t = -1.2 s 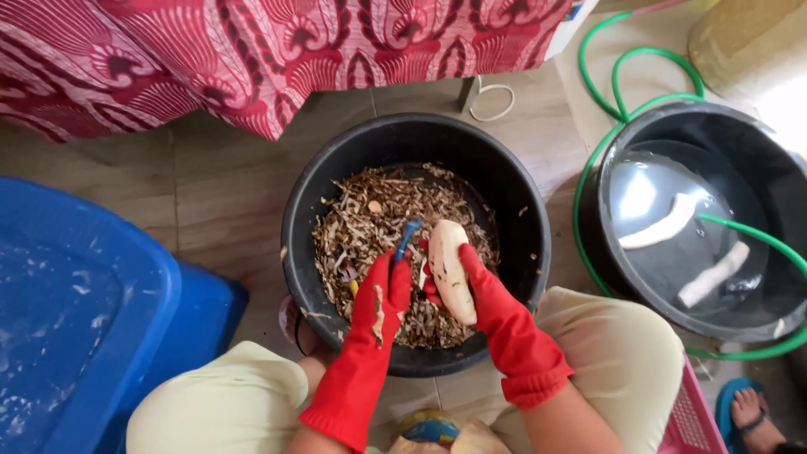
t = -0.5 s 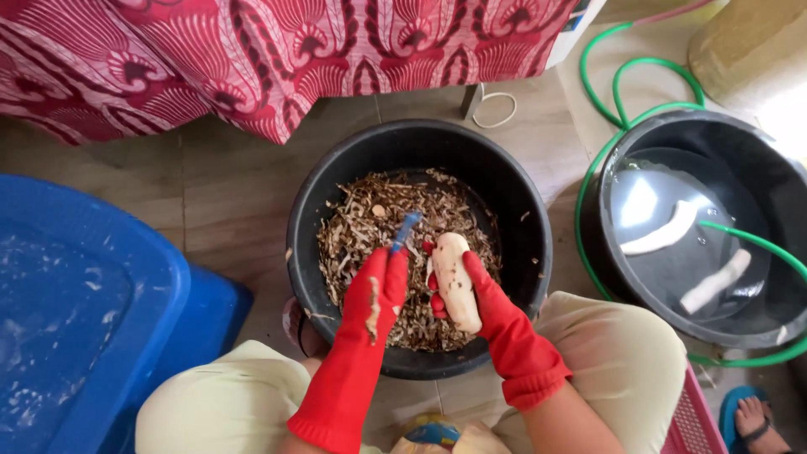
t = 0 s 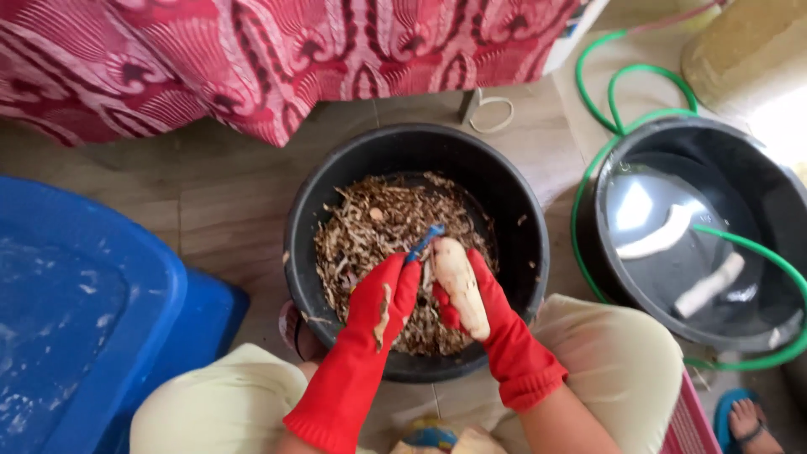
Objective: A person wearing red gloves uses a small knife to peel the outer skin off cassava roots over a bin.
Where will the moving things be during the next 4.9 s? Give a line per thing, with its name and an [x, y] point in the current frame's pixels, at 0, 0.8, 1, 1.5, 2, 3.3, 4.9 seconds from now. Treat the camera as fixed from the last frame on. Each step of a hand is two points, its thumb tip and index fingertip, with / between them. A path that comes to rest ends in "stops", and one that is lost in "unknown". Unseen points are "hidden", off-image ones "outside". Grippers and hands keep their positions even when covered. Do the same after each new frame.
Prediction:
peeled cassava root: [459, 286] [462, 287] [460, 284] [459, 281] [449, 289] [641, 357] hidden
blue peeler: [420, 247] [428, 260] [408, 243] [450, 288] [403, 254] [396, 284] [367, 280]
left hand: [405, 284]/[410, 263] [416, 261]/[406, 285] [415, 270]/[401, 265] [436, 307]/[433, 282] [418, 270]/[407, 255] [397, 303]/[392, 288] [379, 296]/[369, 296]
right hand: [480, 248]/[434, 279] [476, 247]/[440, 276] [481, 248]/[439, 279] [469, 241]/[452, 281] [448, 258]/[428, 281] [648, 375]/[643, 349] [444, 269]/[439, 288]

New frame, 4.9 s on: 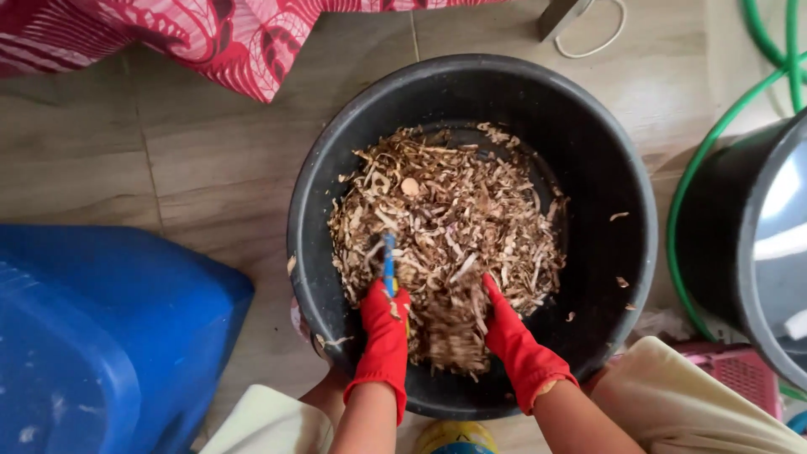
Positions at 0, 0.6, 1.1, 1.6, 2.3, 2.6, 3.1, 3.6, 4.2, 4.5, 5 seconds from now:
blue peeler: [388, 267] [385, 202] [385, 237] [391, 208] [382, 296] [392, 258] [454, 203] [416, 280] [482, 300] [490, 339] [503, 298]
yellow-handled knife: hidden hidden [388, 276] [386, 249] [396, 324] [417, 291] [448, 214] [429, 280] [493, 284] [496, 291] [522, 273]
pile of brown cassava peelings: [445, 243] [450, 243] [452, 240] [449, 238] [446, 243] [453, 237] [467, 258] [454, 240] stops
left hand: [403, 289]/[391, 285] [380, 231]/[377, 220] [404, 264]/[400, 253] [412, 247]/[398, 235] [404, 300]/[403, 302] [421, 277]/[420, 282] [478, 230]/[458, 217] [457, 295]/[445, 275] [507, 356]/[478, 287] [466, 298]/[451, 295] [491, 289]/[485, 282]
right hand: [491, 276]/[478, 288] [515, 240]/[522, 248] [492, 295]/[464, 307] [508, 232]/[504, 250] [490, 298]/[452, 314] [510, 279]/[479, 294] [569, 226]/[574, 209] [511, 264]/[519, 241] [473, 342]/[478, 304] [474, 380]/[478, 336] [474, 324]/[487, 320]

